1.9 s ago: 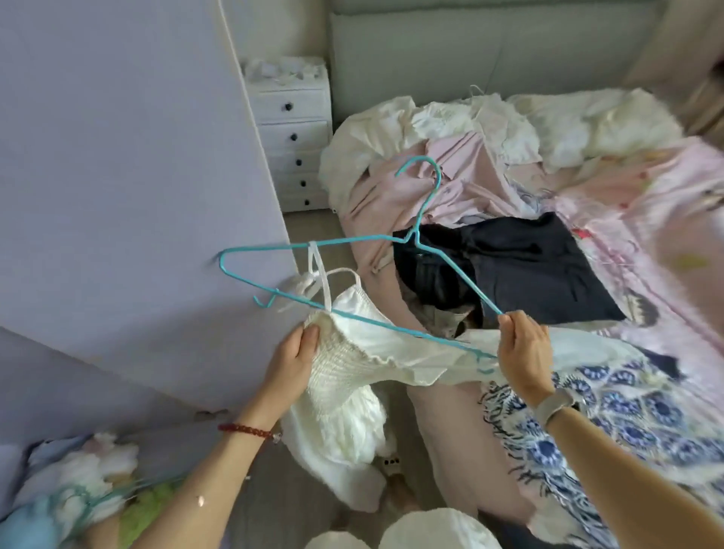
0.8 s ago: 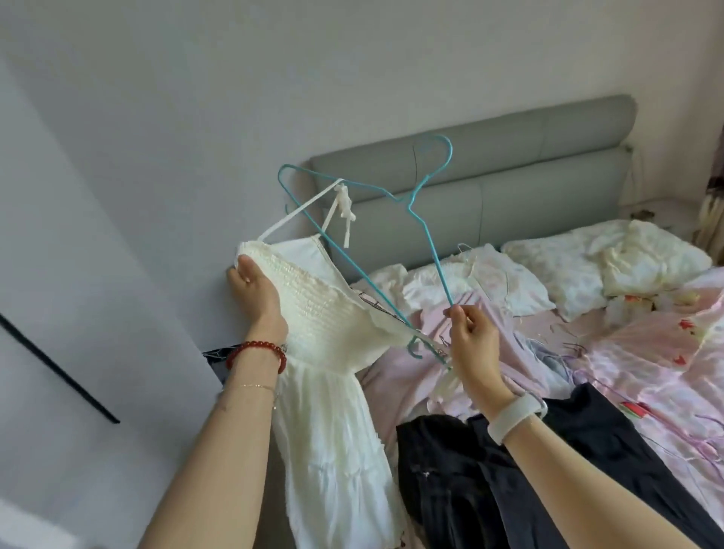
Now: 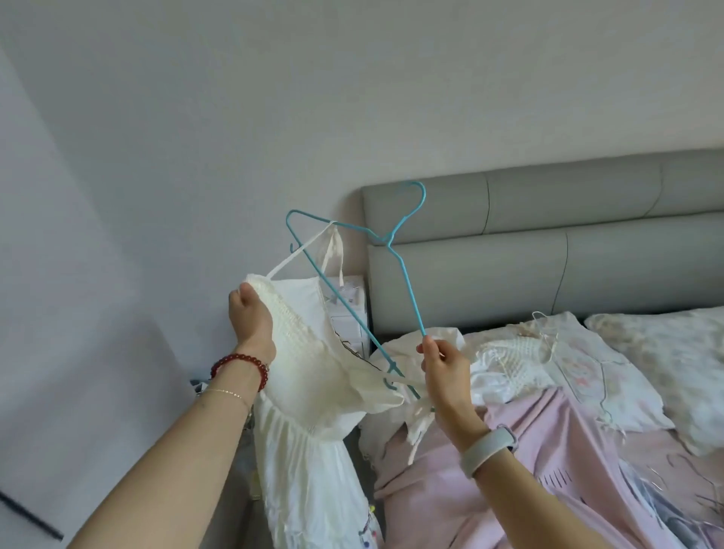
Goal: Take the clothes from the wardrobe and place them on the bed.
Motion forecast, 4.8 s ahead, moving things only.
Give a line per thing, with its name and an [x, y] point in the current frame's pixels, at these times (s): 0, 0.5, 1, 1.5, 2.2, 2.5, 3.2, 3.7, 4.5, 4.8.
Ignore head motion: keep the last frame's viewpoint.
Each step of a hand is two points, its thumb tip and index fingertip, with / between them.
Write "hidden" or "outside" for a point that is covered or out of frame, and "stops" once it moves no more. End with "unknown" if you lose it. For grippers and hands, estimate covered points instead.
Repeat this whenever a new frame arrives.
white smocked dress on teal hanger: [308, 413] [451, 259] [498, 346] [456, 358] [434, 366] stops
left hand: [241, 286]/[254, 289] [458, 140]/[466, 153] [503, 318]/[497, 308] [467, 385]/[463, 367] [450, 424]/[441, 394] outside/[454, 528] outside unknown
right hand: [428, 337]/[415, 350] [558, 263]/[545, 268] [583, 328]/[571, 331] [547, 379]/[536, 378] [518, 429]/[521, 407] outside outside unknown

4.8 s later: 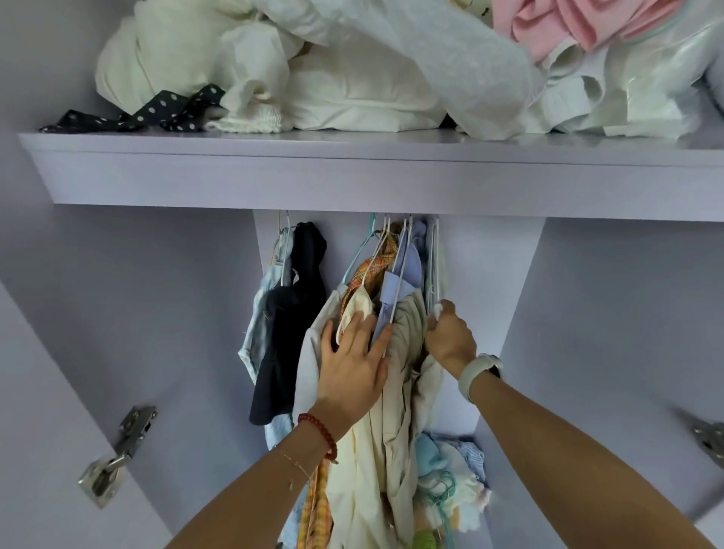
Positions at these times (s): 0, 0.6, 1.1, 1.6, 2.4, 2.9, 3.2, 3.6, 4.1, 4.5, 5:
white sweatshirt with pink paw prints: [430, 345] [488, 373] outside outside hidden hidden hidden hidden hidden hidden hidden
left hand: [382, 356]/[381, 333] [421, 362]/[432, 331] [531, 444]/[520, 411] outside unknown
right hand: [434, 317]/[445, 300] [542, 341]/[542, 340] outside unknown

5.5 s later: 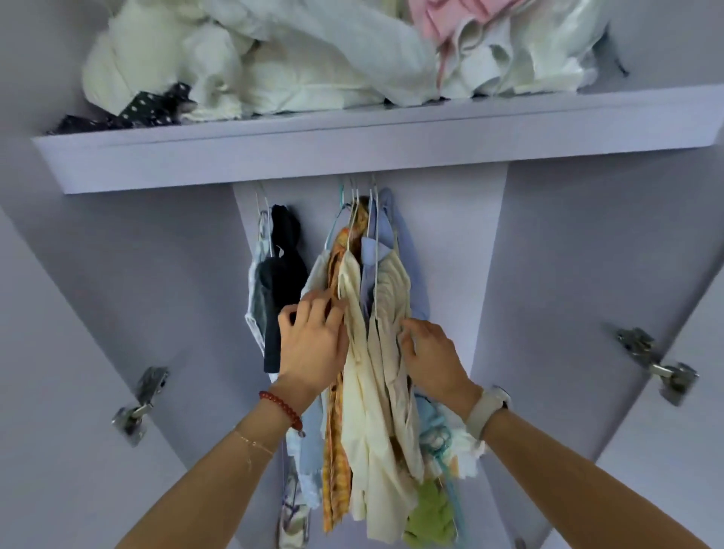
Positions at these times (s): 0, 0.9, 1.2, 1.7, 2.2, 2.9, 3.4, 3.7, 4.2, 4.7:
beige trousers on hanger: [393, 340] [427, 335] [459, 403] outside outside hidden hidden hidden hidden hidden
left hand: [341, 324]/[338, 308] [350, 292]/[347, 266] [415, 310]/[420, 280] [563, 437]/[562, 443] unknown
right hand: [408, 335]/[396, 338] [453, 253]/[434, 261] [508, 333]/[492, 346] outside unknown

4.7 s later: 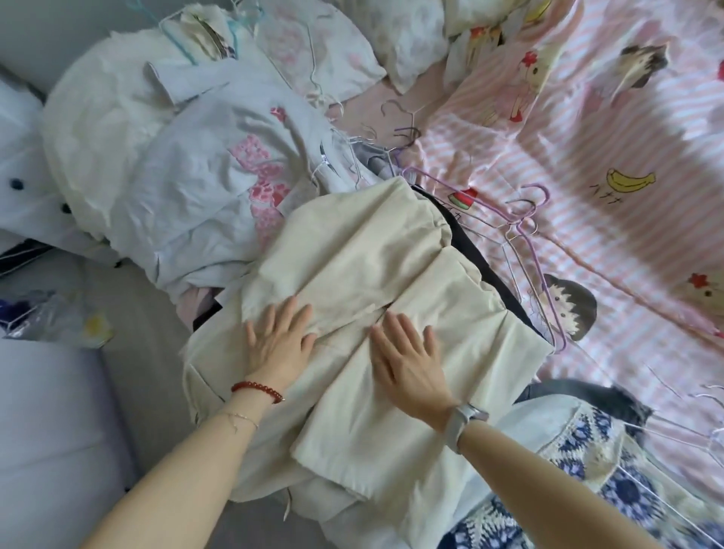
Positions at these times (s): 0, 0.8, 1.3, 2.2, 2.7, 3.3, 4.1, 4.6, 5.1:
left hand: [310, 330]/[307, 301] outside unknown
right hand: [378, 353]/[376, 320] outside unknown

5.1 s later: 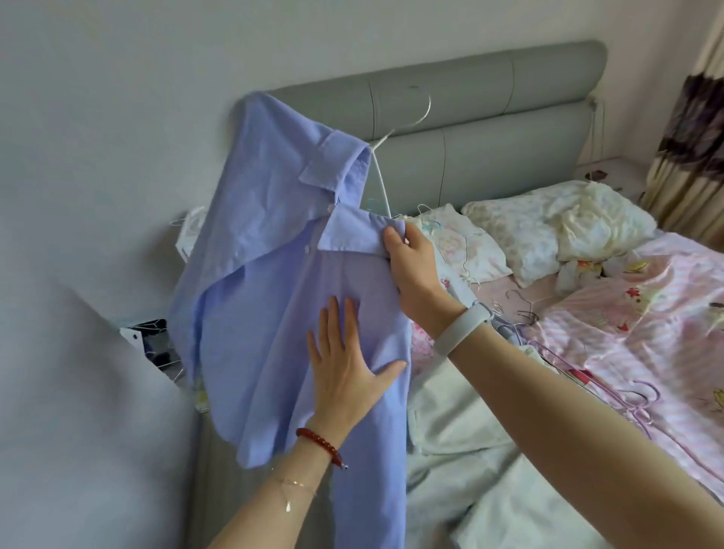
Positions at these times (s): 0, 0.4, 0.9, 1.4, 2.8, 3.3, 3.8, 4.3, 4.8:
lavender-blue collared shirt: [305, 306] [356, 275] [387, 268] [391, 302] [384, 301] stops
left hand: [399, 360]/[343, 302] [352, 322]/[352, 331] [414, 283]/[400, 286] [415, 339]/[410, 319] unknown
right hand: [388, 231]/[383, 235] [446, 252]/[439, 257] [466, 267]/[462, 273] [491, 326]/[497, 308] outside unknown

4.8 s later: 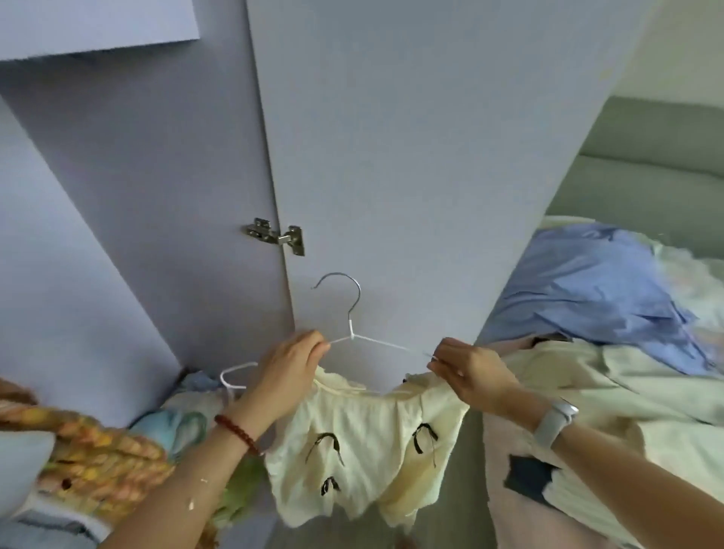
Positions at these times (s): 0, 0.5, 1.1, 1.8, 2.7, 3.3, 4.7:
lavender-blue collared shirt: [594, 289] [594, 289] [594, 289] [594, 289] [603, 325] [614, 325] [614, 325]
cream garment with black bows: [356, 447] [609, 420] [614, 297] [564, 213] [570, 223] [589, 210] [594, 219]
left hand: [322, 342]/[320, 357] [617, 319]/[612, 330] [618, 183]/[593, 174] [563, 170]/[565, 175] [570, 198]/[572, 203] [596, 180]/[590, 189] [553, 261]/[545, 250]
right hand: [429, 359]/[442, 371] outside/[722, 355] [668, 239]/[662, 244] [604, 220]/[604, 215] [598, 276]/[593, 282] [592, 211]/[587, 214] [589, 271]/[585, 264]

